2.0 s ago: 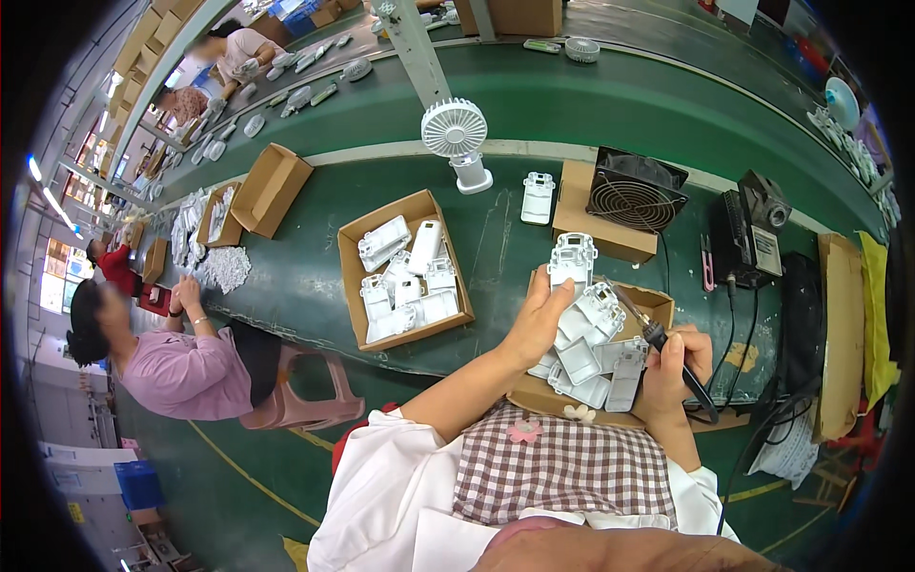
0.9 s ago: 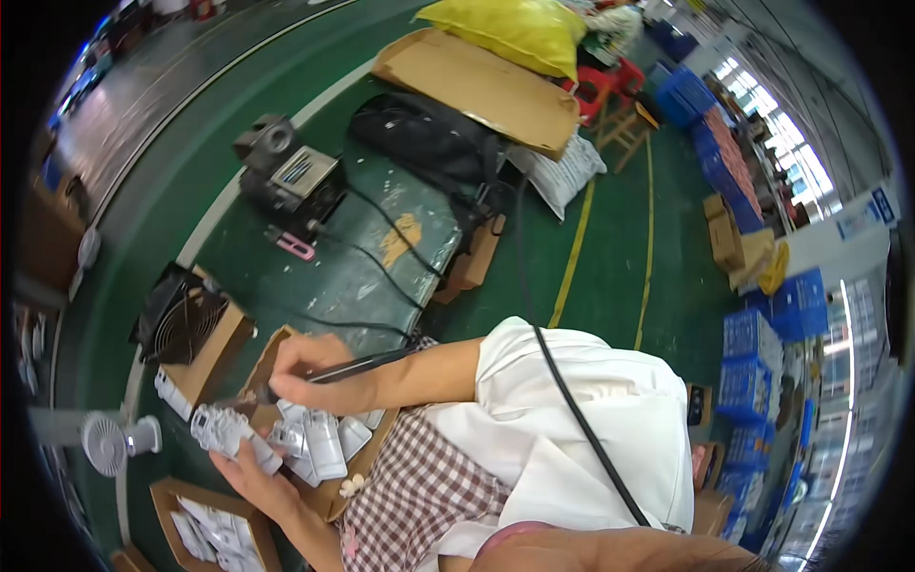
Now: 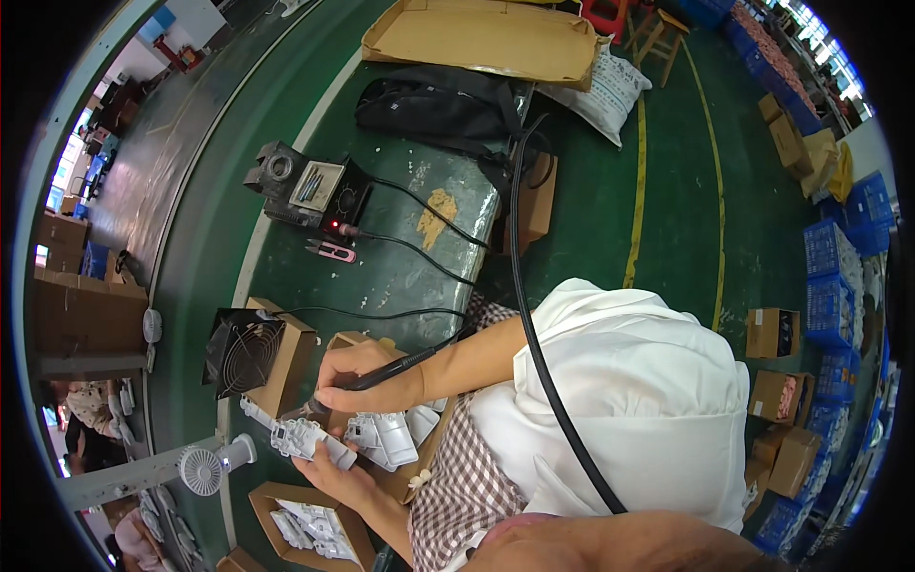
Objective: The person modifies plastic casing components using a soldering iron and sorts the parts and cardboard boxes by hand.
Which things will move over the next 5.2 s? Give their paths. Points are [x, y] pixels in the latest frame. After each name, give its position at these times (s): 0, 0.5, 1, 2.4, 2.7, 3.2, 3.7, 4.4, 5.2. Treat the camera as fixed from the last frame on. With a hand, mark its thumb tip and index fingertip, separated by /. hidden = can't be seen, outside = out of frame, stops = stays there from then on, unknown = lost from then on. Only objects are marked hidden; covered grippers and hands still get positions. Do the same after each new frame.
white plastic casing: [309, 442] [310, 436] [311, 432] [314, 426] [315, 423] [320, 418] [317, 426] stops
left hand: [315, 443]/[297, 431] [319, 439]/[299, 429] [323, 434]/[311, 428] [325, 432]/[313, 426] [326, 429]/[313, 424] [334, 424]/[316, 419] [317, 432]/[315, 419] stops
right hand: [325, 398]/[333, 393] [333, 391]/[341, 387] [348, 395]/[354, 389] [346, 391]/[356, 387] [344, 391]/[354, 389] [353, 377]/[361, 374] [350, 384]/[357, 378] stops

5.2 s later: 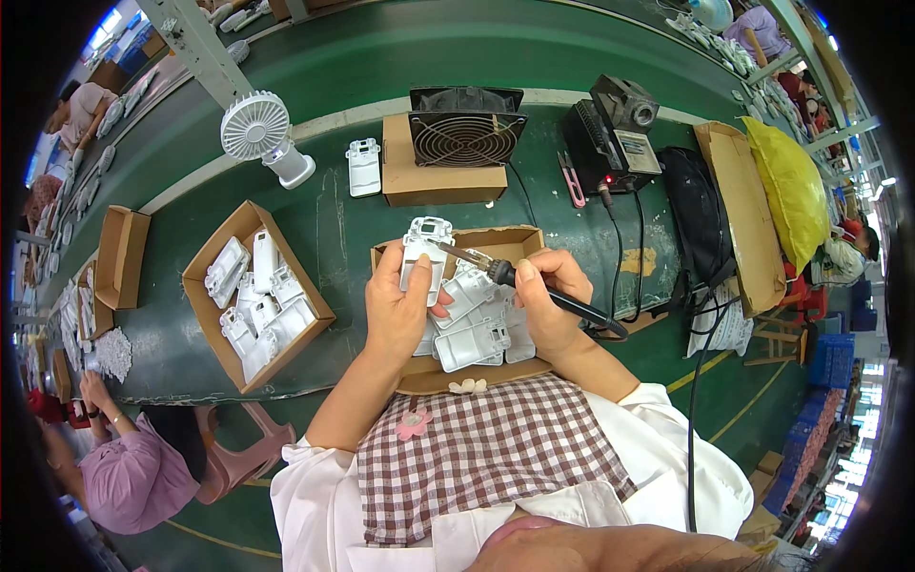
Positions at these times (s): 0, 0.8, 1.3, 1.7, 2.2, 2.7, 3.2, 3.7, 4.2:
black-handled soldering iron: [522, 280] [517, 281] [544, 267] [529, 269] [538, 271] [536, 275] [542, 274] [552, 259] [542, 265]
left hand: [425, 258]/[433, 246] [427, 261]/[433, 247] [637, 426]/[685, 415] [686, 463]/[699, 454] [679, 482]/[693, 453] [676, 453]/[691, 443] [572, 456]/[594, 391] [499, 503]/[502, 438] [415, 519]/[403, 463]
right hand: [522, 268]/[527, 276] [515, 270]/[522, 274] [541, 250]/[541, 255] [525, 249]/[524, 258] [530, 256]/[530, 260] [522, 258]/[526, 264] [550, 257]/[545, 265] [569, 245]/[560, 251] [571, 252]/[561, 259]

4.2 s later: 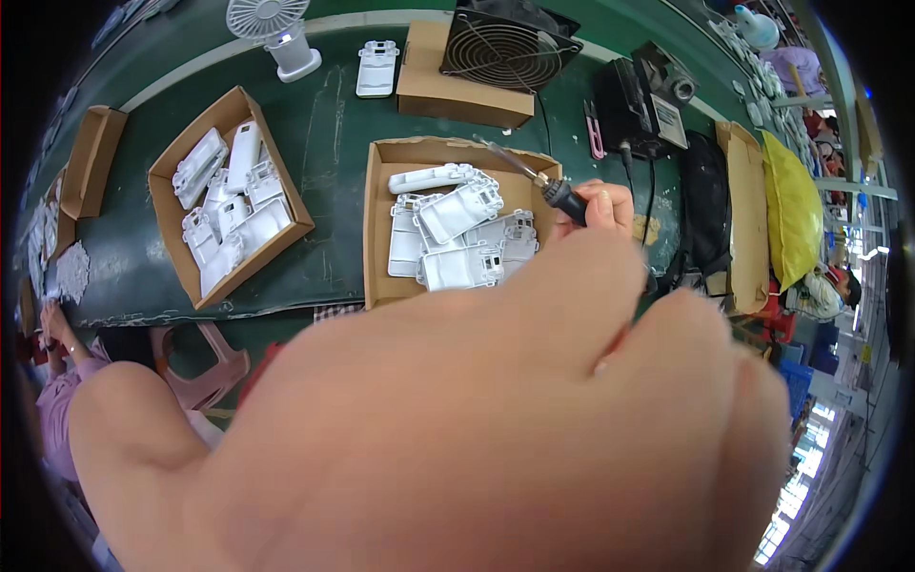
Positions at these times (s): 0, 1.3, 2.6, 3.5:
white plastic casing: [222, 263] [230, 259] [265, 216] [227, 183]
left hand: [448, 503]/[433, 418] [223, 280]/[215, 252] [259, 226]/[251, 210] [226, 188]/[210, 185]

